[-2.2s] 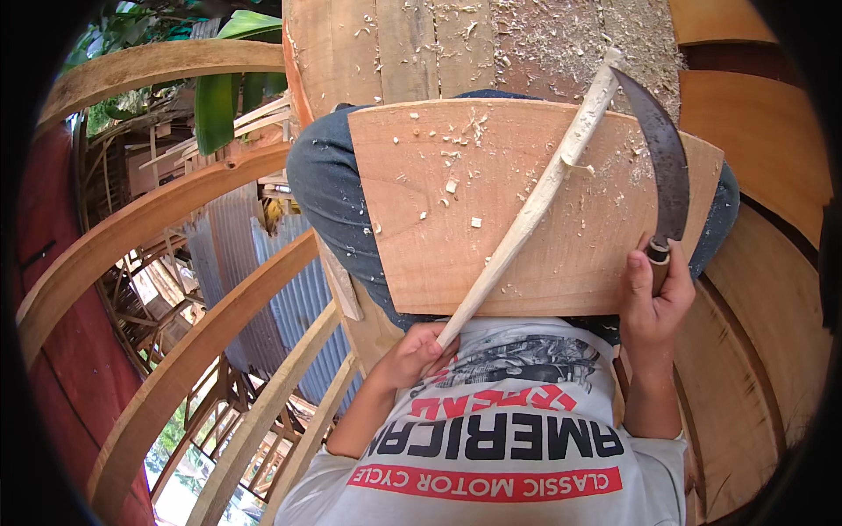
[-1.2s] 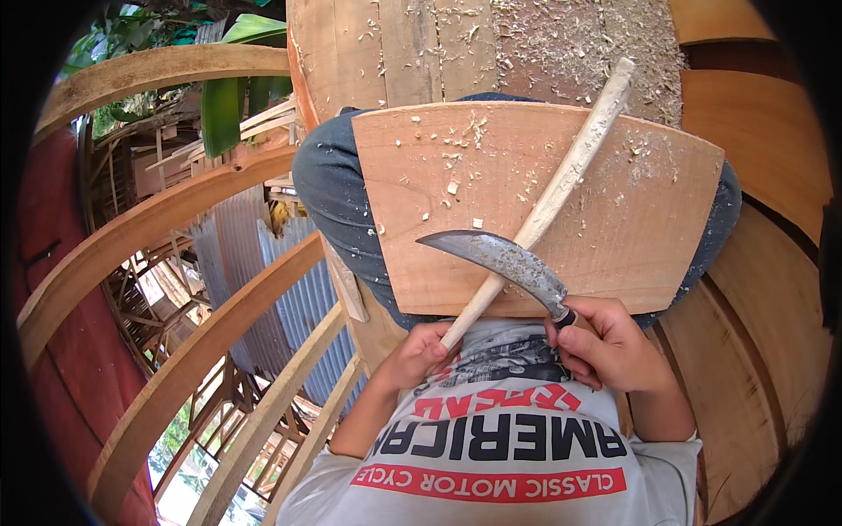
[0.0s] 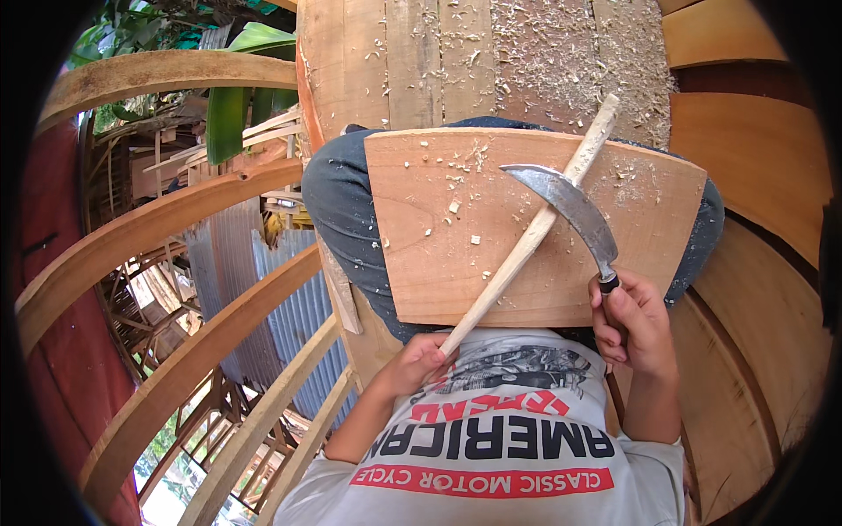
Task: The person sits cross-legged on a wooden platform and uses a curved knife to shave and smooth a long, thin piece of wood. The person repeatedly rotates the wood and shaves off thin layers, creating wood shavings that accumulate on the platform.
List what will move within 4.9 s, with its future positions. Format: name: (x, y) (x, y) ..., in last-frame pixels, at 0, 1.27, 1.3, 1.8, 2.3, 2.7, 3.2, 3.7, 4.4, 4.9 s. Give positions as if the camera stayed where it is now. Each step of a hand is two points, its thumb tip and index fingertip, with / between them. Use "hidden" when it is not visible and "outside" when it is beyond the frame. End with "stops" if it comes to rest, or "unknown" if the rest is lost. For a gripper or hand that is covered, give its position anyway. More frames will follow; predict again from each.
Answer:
long thin piece of wood: (545, 218) (595, 71) (602, 66) (660, 86) (747, 145) hidden (721, 1) hidden (778, 97) (767, 117)
curved knife: (589, 224) (725, 209) (729, 202) (717, 211) (804, 173) hidden (772, 225) (627, 269) (658, 282) (686, 248)
left hand: (439, 353)/(450, 364) (546, 349)/(510, 324) (559, 332)/(524, 312) (611, 332)/(644, 249) (580, 403)/(663, 340) (607, 409)/(638, 370) (625, 338)/(603, 329) (635, 342)/(636, 326) (629, 364)/(637, 338) (611, 353)/(629, 297)
right hand: (588, 309)/(578, 322) (718, 279)/(670, 253) (720, 278)/(677, 250) (697, 282)/(687, 238) (721, 224)/(753, 200) unknown

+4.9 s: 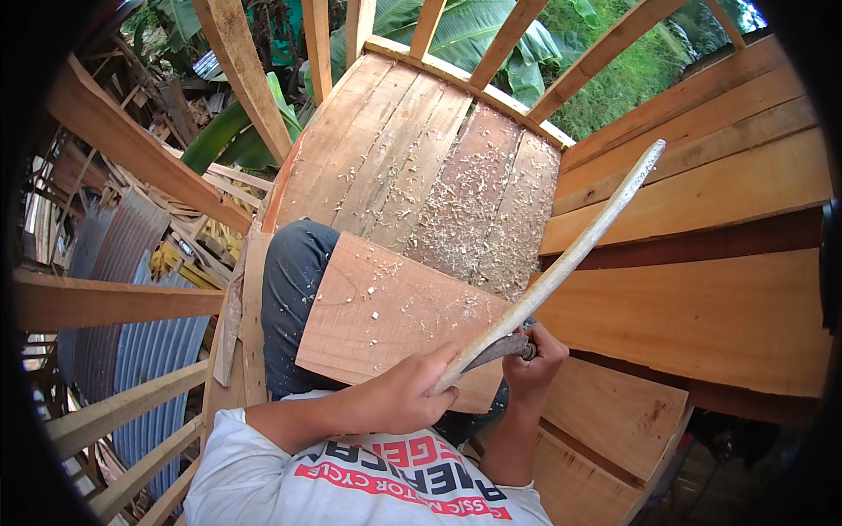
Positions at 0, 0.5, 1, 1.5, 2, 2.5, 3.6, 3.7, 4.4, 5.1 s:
long thin piece of wood: (563, 266) (549, 256) (472, 226) (548, 251) (538, 241) (513, 239) (502, 253) (504, 249) (479, 255) (483, 246)
curved knife: (508, 346) (501, 338) (517, 315) (522, 315) (490, 333) (492, 312) (503, 297) (480, 320) (441, 331) (417, 349)
left hand: (454, 393)/(466, 363) (445, 392)/(451, 364) (408, 380)/(405, 369) (433, 386)/(434, 362) (434, 378)/(433, 354) (431, 374)/(427, 357) (424, 385)/(422, 367) (424, 381)/(420, 364) (413, 389)/(420, 375) (404, 382)/(407, 368)
right hand: (506, 325)/(526, 348) (509, 315)/(525, 339) (500, 313)/(513, 335) (515, 299)/(523, 320) (494, 308)/(502, 334) (496, 305)/(502, 326) (481, 313)/(490, 326) (471, 318)/(482, 332) (456, 353)/(465, 336) (456, 326)/(466, 327)

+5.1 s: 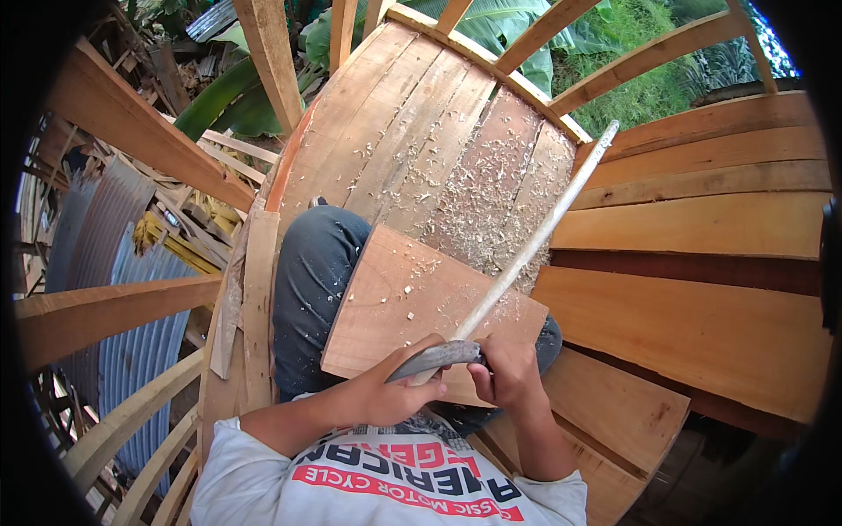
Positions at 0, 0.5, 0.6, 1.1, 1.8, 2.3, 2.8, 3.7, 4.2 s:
long thin piece of wood: (529, 251) (502, 266) (508, 279) (503, 270) (515, 277) (505, 278) (501, 275) (515, 280) (505, 278)
curved knife: (453, 352) (458, 335) (563, 252) (512, 284) (468, 336) (489, 310) (505, 291) (519, 289) (513, 288)
left hand: (445, 389)/(444, 373) (436, 392)/(435, 377) (434, 403)/(434, 389) (429, 392)/(432, 377) (438, 403)/(442, 385) (428, 402)/(433, 382) (424, 399)/(428, 378) (432, 409)/(439, 389) (430, 407)/(436, 387)
right hand: (494, 330)/(501, 330) (508, 306)/(518, 317) (526, 296)/(534, 313) (521, 308)/(524, 323) (502, 324)/(510, 336) (493, 334)/(502, 344) (495, 319)/(505, 328) (509, 315)/(507, 330) (507, 314)/(511, 327)

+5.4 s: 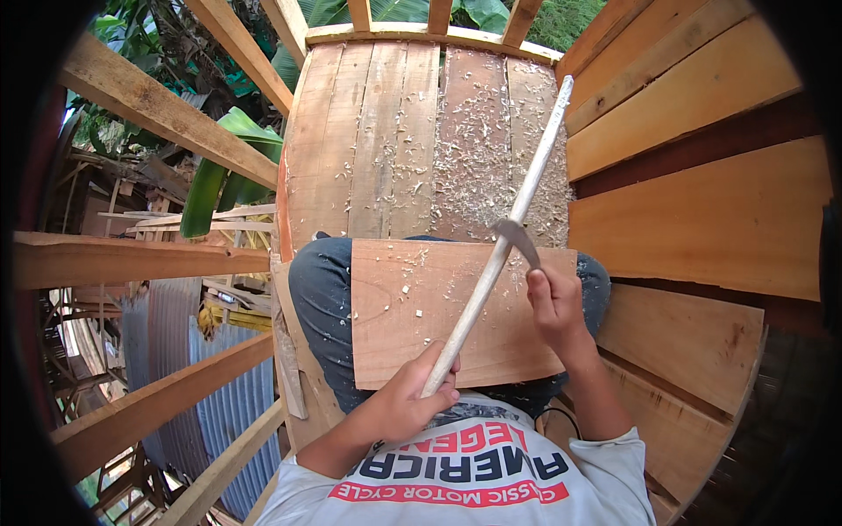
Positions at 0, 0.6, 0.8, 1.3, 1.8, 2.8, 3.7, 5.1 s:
long thin piece of wood: (505, 242) (511, 207) (440, 194) (376, 239) (452, 304) (530, 263) (512, 296) (535, 329)
curved knife: (522, 243) (517, 277) (509, 304) (608, 277) (657, 258) (558, 289) (566, 302) (634, 255)
left hand: (457, 396)/(457, 375) (474, 384)/(473, 356) (486, 358)/(489, 321) (543, 305)/(526, 253) (413, 310)/(398, 248) (495, 356)/(476, 332) (483, 386)/(483, 368) (490, 413)/(485, 398)
right hand: (526, 275)/(530, 289) (508, 315)/(492, 327) (523, 339)/(479, 339) (560, 311)/(565, 320) (608, 299)/(626, 307) (564, 301)/(590, 306) (570, 316)/(584, 316) (626, 278)/(598, 289)

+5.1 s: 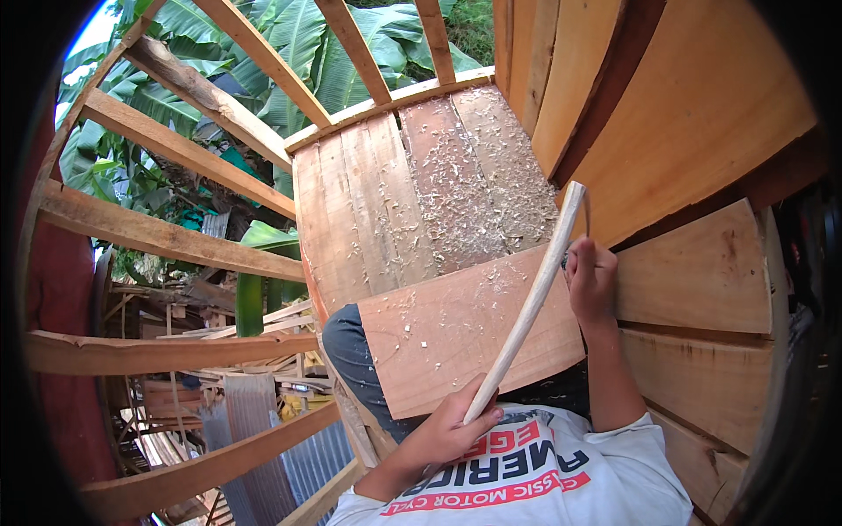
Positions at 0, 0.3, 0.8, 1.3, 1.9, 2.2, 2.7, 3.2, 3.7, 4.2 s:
long thin piece of wood: (522, 326) (497, 319) (513, 311) (508, 306) (492, 292) (498, 296) (493, 295) (487, 295) (496, 291) (500, 299)
curved knife: (587, 221) (501, 354) (525, 340) (542, 289) (517, 321) (526, 313) (534, 282) (537, 252) (522, 327) (535, 299)
left hand: (501, 412)/(496, 400) (489, 394)/(483, 378) (493, 387)/(477, 374) (502, 381)/(473, 354) (488, 386)/(463, 358) (489, 392)/(464, 368) (489, 391)/(465, 366) (486, 397)/(468, 370) (494, 395)/(474, 364) (495, 399)/(471, 372)
right hand: (579, 246)/(573, 267) (504, 356)/(539, 329) (524, 337)/(557, 315) (524, 316)/(515, 306) (512, 338)/(549, 323) (519, 328)/(560, 311) (528, 293)/(561, 292) (526, 296)/(540, 299) (521, 338)/(549, 323) (533, 309)/(563, 303)

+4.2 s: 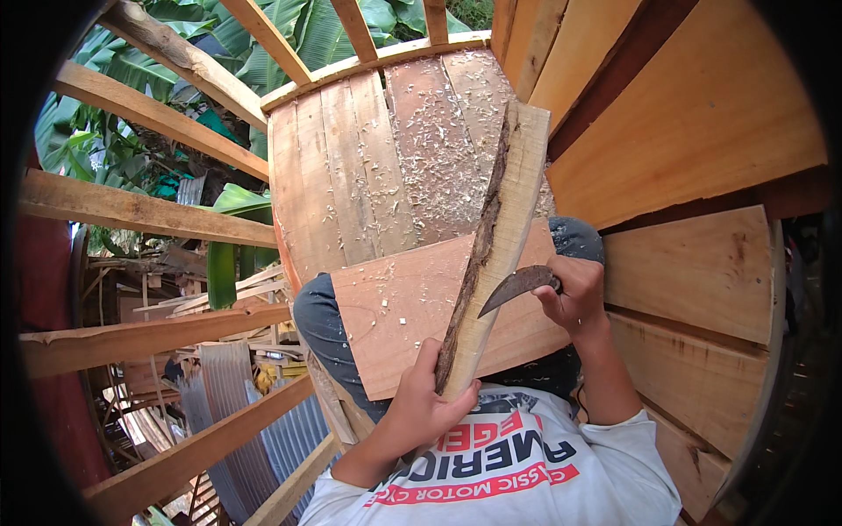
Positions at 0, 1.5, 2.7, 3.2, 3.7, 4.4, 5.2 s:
long thin piece of wood: (488, 276) (472, 271) (506, 289) (468, 258) (475, 244) (446, 308) (448, 316)
curved knife: (526, 279) (496, 318) (630, 208) (486, 302) (497, 298) (456, 287) (467, 311)
left hand: (480, 386)/(455, 356) (465, 399)/(453, 359) (474, 408)/(464, 367) (455, 392)/(460, 341) (451, 368)/(438, 331) (443, 386)/(447, 351) (445, 384)/(441, 375)
right hand: (525, 290)/(556, 284) (492, 332)/(532, 314) (614, 220)/(612, 246) (484, 311)/(535, 293) (491, 312)/(535, 305) (476, 314)/(492, 303) (484, 318)/(505, 314)

